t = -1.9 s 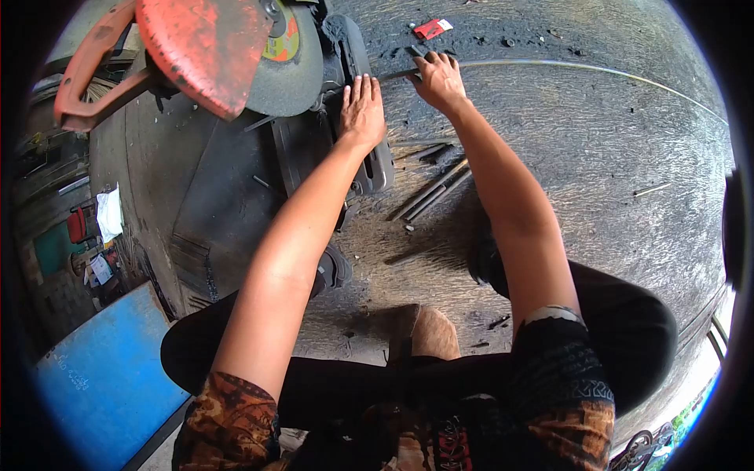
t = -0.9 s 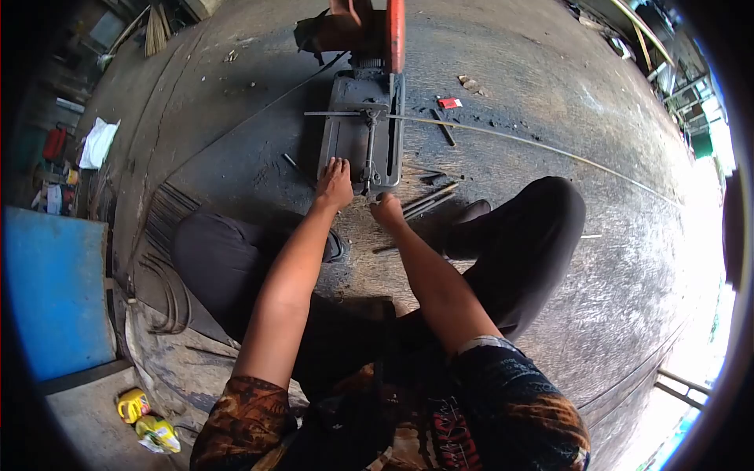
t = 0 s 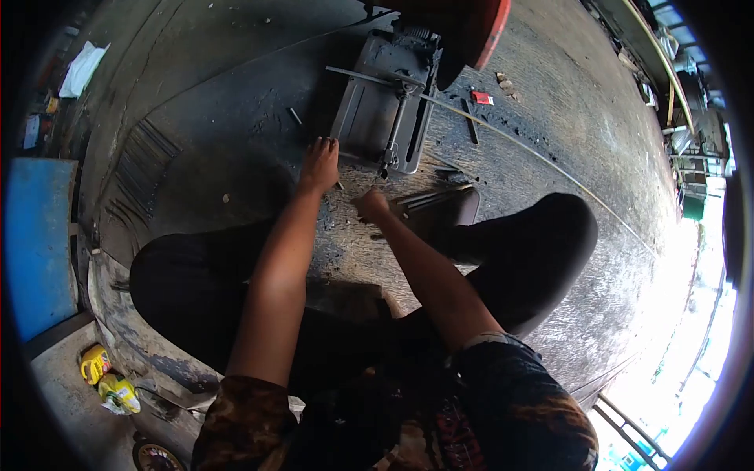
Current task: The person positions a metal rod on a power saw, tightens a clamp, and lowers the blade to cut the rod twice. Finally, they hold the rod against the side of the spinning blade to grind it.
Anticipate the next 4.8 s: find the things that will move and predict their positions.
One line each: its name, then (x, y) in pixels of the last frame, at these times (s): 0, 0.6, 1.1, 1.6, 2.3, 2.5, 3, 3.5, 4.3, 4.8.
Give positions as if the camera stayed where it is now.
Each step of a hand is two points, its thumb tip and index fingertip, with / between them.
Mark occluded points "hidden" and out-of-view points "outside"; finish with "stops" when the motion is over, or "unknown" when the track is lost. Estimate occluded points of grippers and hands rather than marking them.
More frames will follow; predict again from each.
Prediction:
long thin metal rod: (507, 137) (507, 137) (507, 137) (507, 137) (507, 137) (507, 137) (507, 137) (507, 137) (483, 125) (487, 129)
short metal rod piece: (296, 117) (296, 117) (293, 138) (355, 73) (364, 67) (363, 72) (364, 71) (370, 72) stops
left hand: (331, 158)/(334, 139) (285, 156)/(285, 141) (280, 160)/(279, 140) (336, 104)/(339, 77) (356, 107)/(356, 82) (355, 110)/(353, 83) (356, 113)/(352, 88) (362, 111)/(361, 87) (364, 113)/(362, 87) (367, 115)/(362, 89)
right hand: (354, 197)/(361, 203) (317, 166)/(316, 156) (309, 162)/(312, 156) (368, 87)/(365, 78) (386, 76)/(384, 69) (385, 78)/(382, 71) (374, 73)/(375, 60) (391, 89)/(414, 69) (411, 96)/(430, 80) (433, 88)/(435, 92)

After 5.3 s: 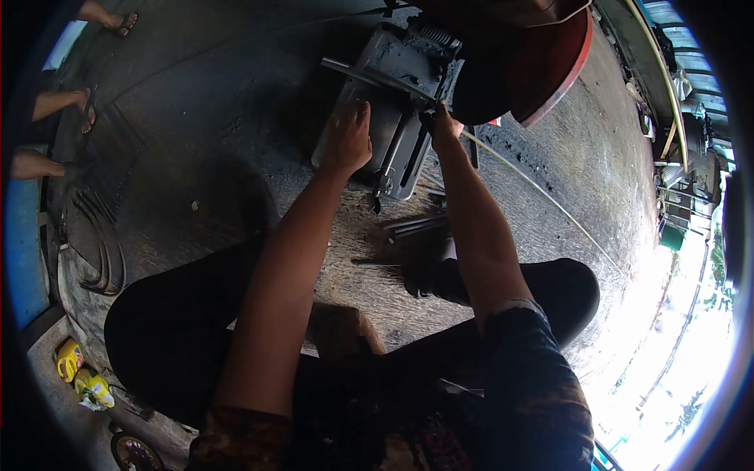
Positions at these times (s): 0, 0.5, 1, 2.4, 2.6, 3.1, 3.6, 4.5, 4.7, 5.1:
short metal rod piece: (377, 78) (377, 78) (377, 78) (365, 73) stops
left hand: (366, 134)/(363, 103) (364, 136)/(362, 103) (350, 164)/(350, 131) (329, 127)/(319, 101) (328, 129)/(316, 104) (333, 131)/(321, 105) stops
right hand: (441, 97)/(447, 104) (443, 104)/(436, 111) (383, 199)/(378, 202) (358, 71)/(360, 59) (352, 78)/(358, 73) (351, 73)/(355, 66) stops

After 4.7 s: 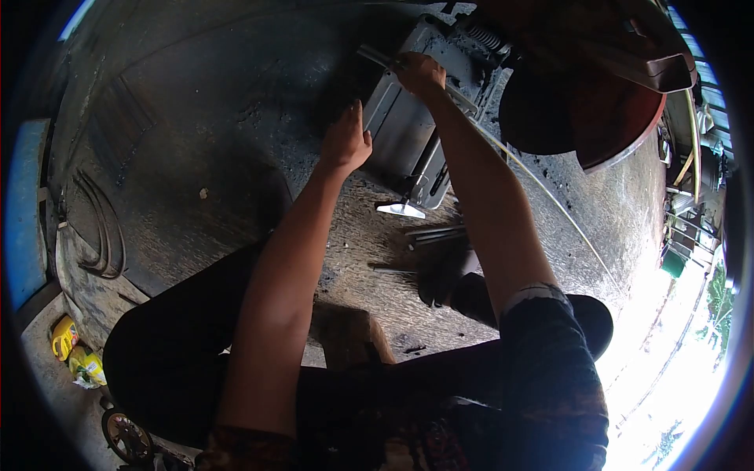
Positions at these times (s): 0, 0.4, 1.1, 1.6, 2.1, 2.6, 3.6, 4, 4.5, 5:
short metal rod piece: (402, 67) (401, 67) (409, 71) (418, 76) stops
left hand: (366, 130)/(355, 100) (367, 131)/(355, 101) (371, 134)/(366, 99) (443, 181)/(457, 144) (481, 187)/(498, 160) (472, 176)/(488, 153) (467, 168)/(477, 144) unknown
right hand: (389, 66)/(397, 58) (392, 66)/(394, 59) (406, 83)/(422, 60) (475, 183)/(488, 168) (514, 165)/(507, 160) (506, 143)/(499, 143) (495, 136)/(485, 133) (493, 132)/(481, 131) (489, 129)/(478, 128) (477, 121)/(479, 125)

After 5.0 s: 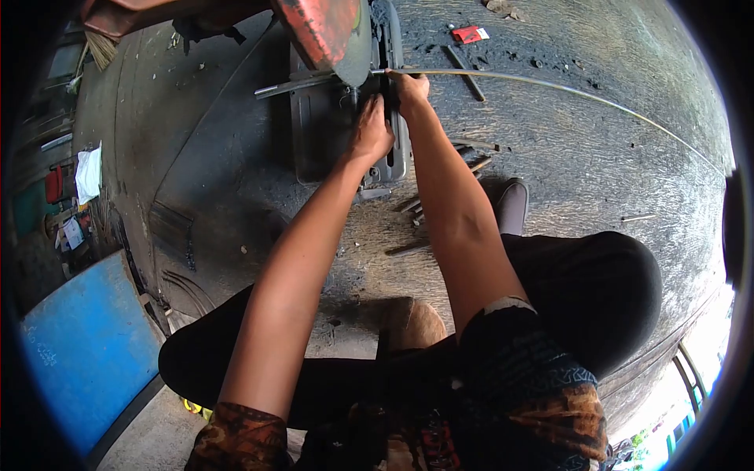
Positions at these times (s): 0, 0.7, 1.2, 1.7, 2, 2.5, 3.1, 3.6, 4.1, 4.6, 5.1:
long thin metal rod: (507, 77) (507, 76) (507, 78) (505, 76) (507, 76) (506, 75) (507, 75) (508, 76) (526, 92) stops
right hand: (386, 69)/(398, 70) (385, 69)/(397, 71) (407, 64)/(405, 69) (408, 64)/(403, 68) (403, 65)/(401, 70) (384, 69)/(396, 69) (382, 70)/(397, 69) (382, 71)/(398, 71) (388, 78)/(402, 73) (386, 146)/(398, 137) (386, 138)/(391, 133)

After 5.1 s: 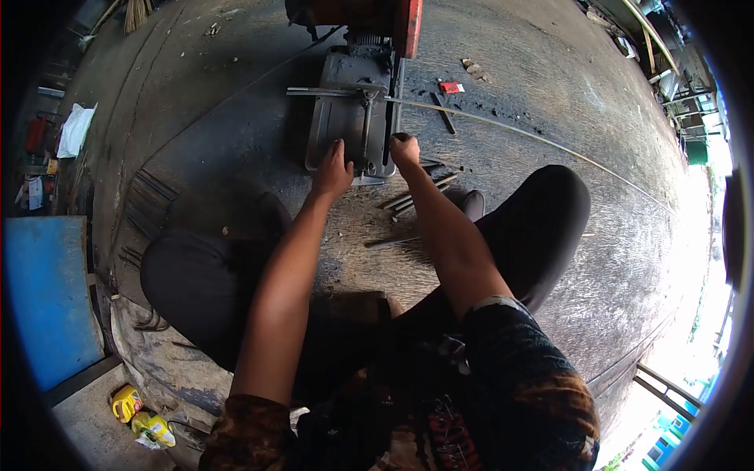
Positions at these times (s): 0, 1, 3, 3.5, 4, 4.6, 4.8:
long thin metal rod: (491, 121) (491, 121) (491, 121) (491, 121) (491, 121) (455, 111) (455, 112)
red chop saw head with blade: (392, 21) (388, 10) hidden (404, 37) stops
left hand: (350, 163)/(339, 140) outside unknown
right hand: (391, 137)/(393, 137) outside unknown

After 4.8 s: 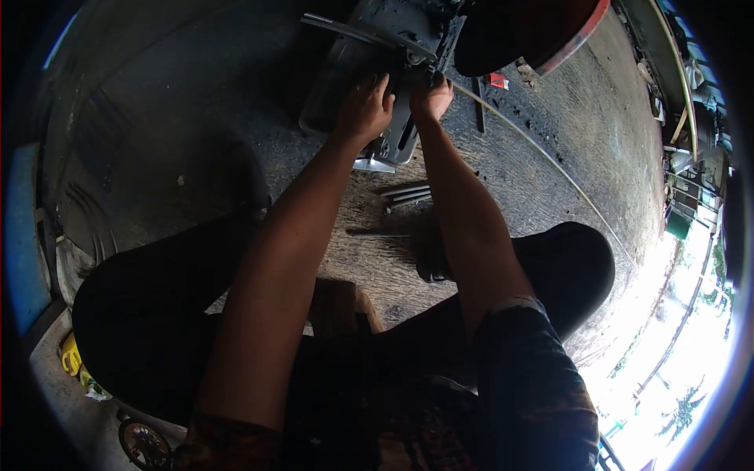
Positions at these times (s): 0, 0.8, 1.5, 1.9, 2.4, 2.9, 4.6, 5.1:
long thin metal rod: (503, 119) (500, 113) (500, 112) (502, 111) (502, 112) (502, 113) (541, 237) (541, 237)
red chop saw head with blade: (533, 31) (533, 31) (533, 31) (533, 31) (533, 31) (533, 31) hidden (478, 71)

